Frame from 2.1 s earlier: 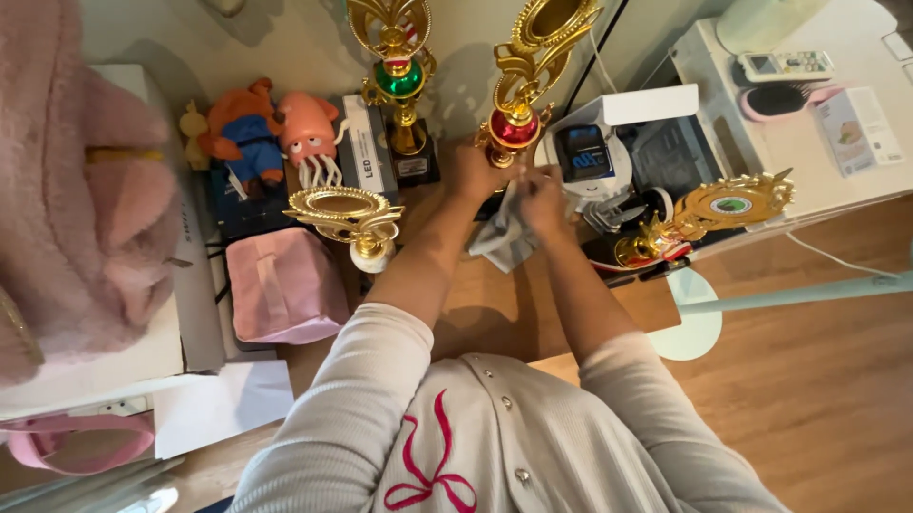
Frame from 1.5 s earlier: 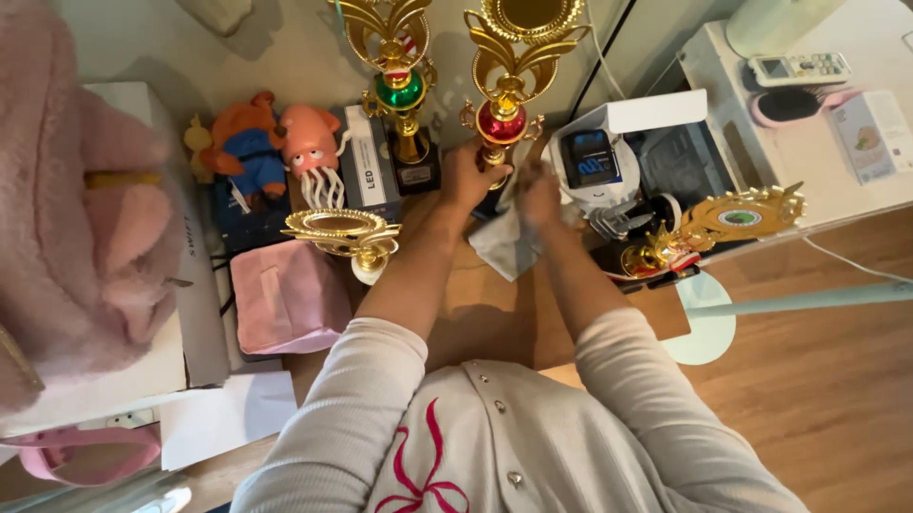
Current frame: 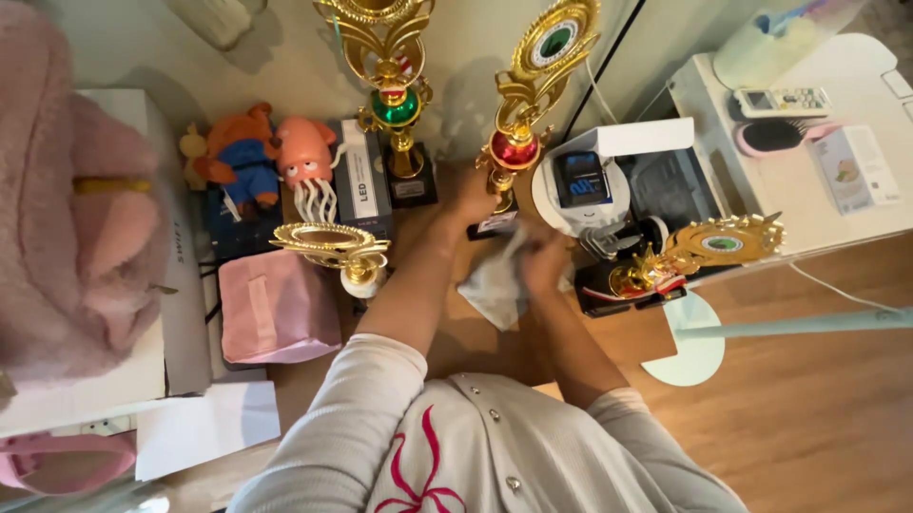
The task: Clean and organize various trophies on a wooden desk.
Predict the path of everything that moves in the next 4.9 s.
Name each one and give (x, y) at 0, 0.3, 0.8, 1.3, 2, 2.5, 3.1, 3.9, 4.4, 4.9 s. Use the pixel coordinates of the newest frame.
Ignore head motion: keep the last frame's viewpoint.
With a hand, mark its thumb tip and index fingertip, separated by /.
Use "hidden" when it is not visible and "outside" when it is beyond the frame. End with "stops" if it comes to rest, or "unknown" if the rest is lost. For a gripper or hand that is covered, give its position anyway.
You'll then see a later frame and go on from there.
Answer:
gold trophy with red orb: (514, 147) (511, 142) (499, 140) (495, 136) (485, 132) (491, 134) (539, 86) (551, 85) stops
gold trophy with green orb: (395, 105) (395, 105) (395, 105) (395, 105) (395, 105) (395, 105) (395, 105) (410, 102) (513, 143) (548, 158)
grey cleaning cloth: (498, 285) (499, 263) (501, 271) (499, 282) (504, 269) (491, 302) (504, 296) (504, 296) (504, 296) (513, 304)
left hand: (498, 196)/(492, 179) (515, 191)/(495, 161) (487, 185)/(489, 160) (487, 181)/(487, 151) (483, 176)/(479, 159) (497, 179)/(483, 154) (523, 181)/(505, 134) (442, 211)/(426, 179) (489, 219)/(458, 167) (514, 237)/(483, 205)
right hand: (527, 237)/(526, 226) (512, 189)/(512, 186) (531, 203)/(531, 203) (470, 261)/(466, 253) (493, 221)/(501, 205) (478, 280)/(471, 269) (531, 166)/(534, 149) (407, 163)/(423, 118) (490, 200)/(492, 170) (523, 283)/(528, 267)

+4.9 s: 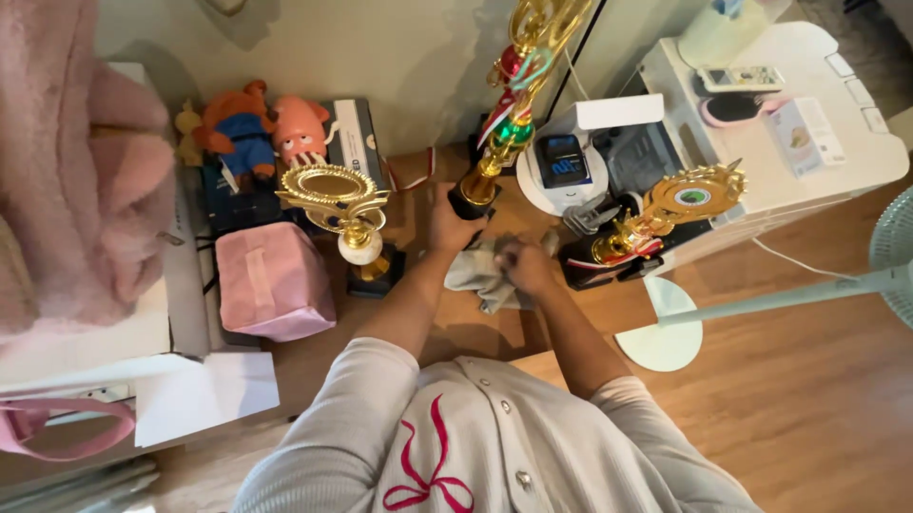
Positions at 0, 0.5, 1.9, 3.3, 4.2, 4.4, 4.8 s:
gold trophy with green orb: (512, 131) (542, 149) (491, 184) (491, 178) (477, 165) (490, 167) (493, 174)
grey cleaning cloth: (486, 274) (477, 270) (529, 257) (487, 285) (475, 271) (502, 271) (474, 272)
left hand: (488, 215)/(459, 186) (451, 224)/(450, 206) (471, 257)/(454, 210) (473, 262)/(443, 210) (464, 231)/(434, 196) (467, 245)/(442, 203) (481, 237)/(458, 211)
right hand: (498, 261)/(503, 246) (457, 208)/(461, 204) (494, 218)/(494, 209) (495, 224)/(502, 204) (472, 264)/(472, 245) (536, 236)/(539, 232) (492, 237)/(498, 219)

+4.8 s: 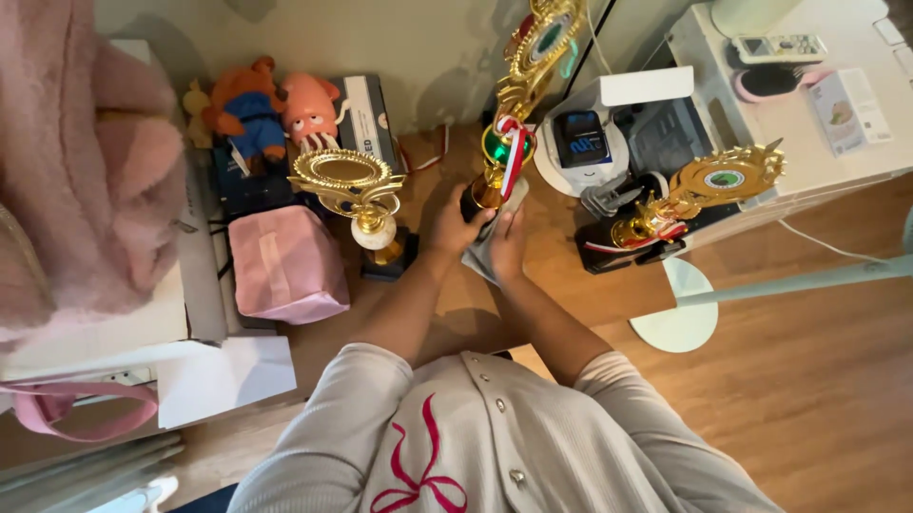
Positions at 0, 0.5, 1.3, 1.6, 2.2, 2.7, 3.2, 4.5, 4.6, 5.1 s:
gold trophy with green orb: (508, 144) (505, 136) (584, 140) stops
grey cleaning cloth: (486, 247) (500, 262) (500, 275) (479, 245) (456, 161) (446, 200) (488, 235) (501, 288) stops
red and white ribbon: (432, 157) (432, 157) (443, 159) (431, 163) (420, 163) (413, 148) (412, 149) (456, 158) (452, 162) (480, 177)
grey and white LED box: (367, 123) (367, 123) (367, 123) (367, 123) (367, 123) (367, 123) (367, 123) (377, 137) (388, 151) (368, 162)
left hand: (493, 211)/(469, 184) (505, 206)/(467, 183) (462, 174)/(442, 160) (434, 185)/(430, 184) (427, 185)/(423, 182) (426, 170)/(419, 167) (422, 168)/(414, 162) (465, 175)/(455, 161) (472, 182)/(463, 175) (453, 204)/(430, 180)
right hand: (504, 212)/(510, 193) (512, 199)/(515, 189) (497, 222)/(508, 202) (474, 178)/(478, 162) (426, 167)/(429, 145) (426, 162)/(417, 140) (460, 223)/(445, 207) (469, 175)/(462, 181) (455, 182)/(454, 182) (492, 146)/(485, 155)

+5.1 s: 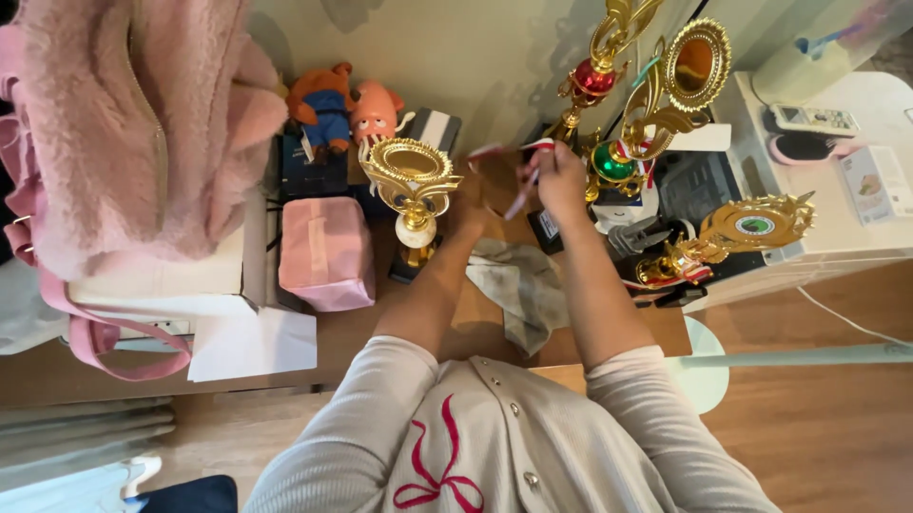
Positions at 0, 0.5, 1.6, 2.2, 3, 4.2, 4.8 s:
gold trophy with red orb: (593, 78) (593, 78) (531, 113) (534, 157) (534, 157) (541, 162) (522, 163)
red and white ribbon: (528, 174) (543, 265) (541, 226) (591, 228) (568, 213) (540, 210) (545, 218)
left hand: (492, 204)/(474, 179) (523, 200)/(522, 177) (537, 140)/(519, 118) (526, 196)/(490, 139) (521, 144)/(523, 117) (537, 185)/(541, 175) (534, 192)/(536, 185)
right hand: (541, 149)/(533, 156) (544, 211)/(545, 225) (565, 197)/(564, 195) (565, 141)/(569, 139) (553, 142)/(550, 134) (555, 175)/(563, 164) (557, 181)/(558, 164)

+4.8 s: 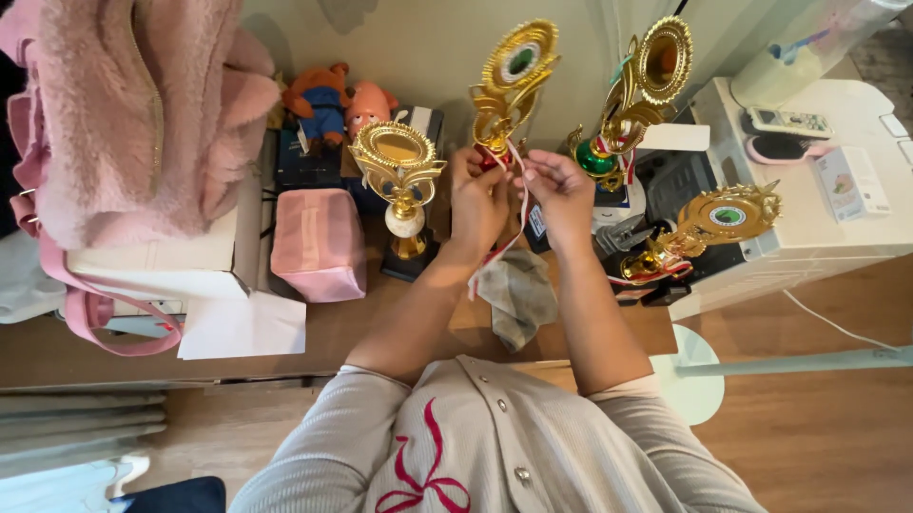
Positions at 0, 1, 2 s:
red and white ribbon: (516, 207) (514, 180) (499, 149)
right hand: (528, 171)/(529, 155) (536, 180)/(536, 170) (516, 175)/(513, 141)

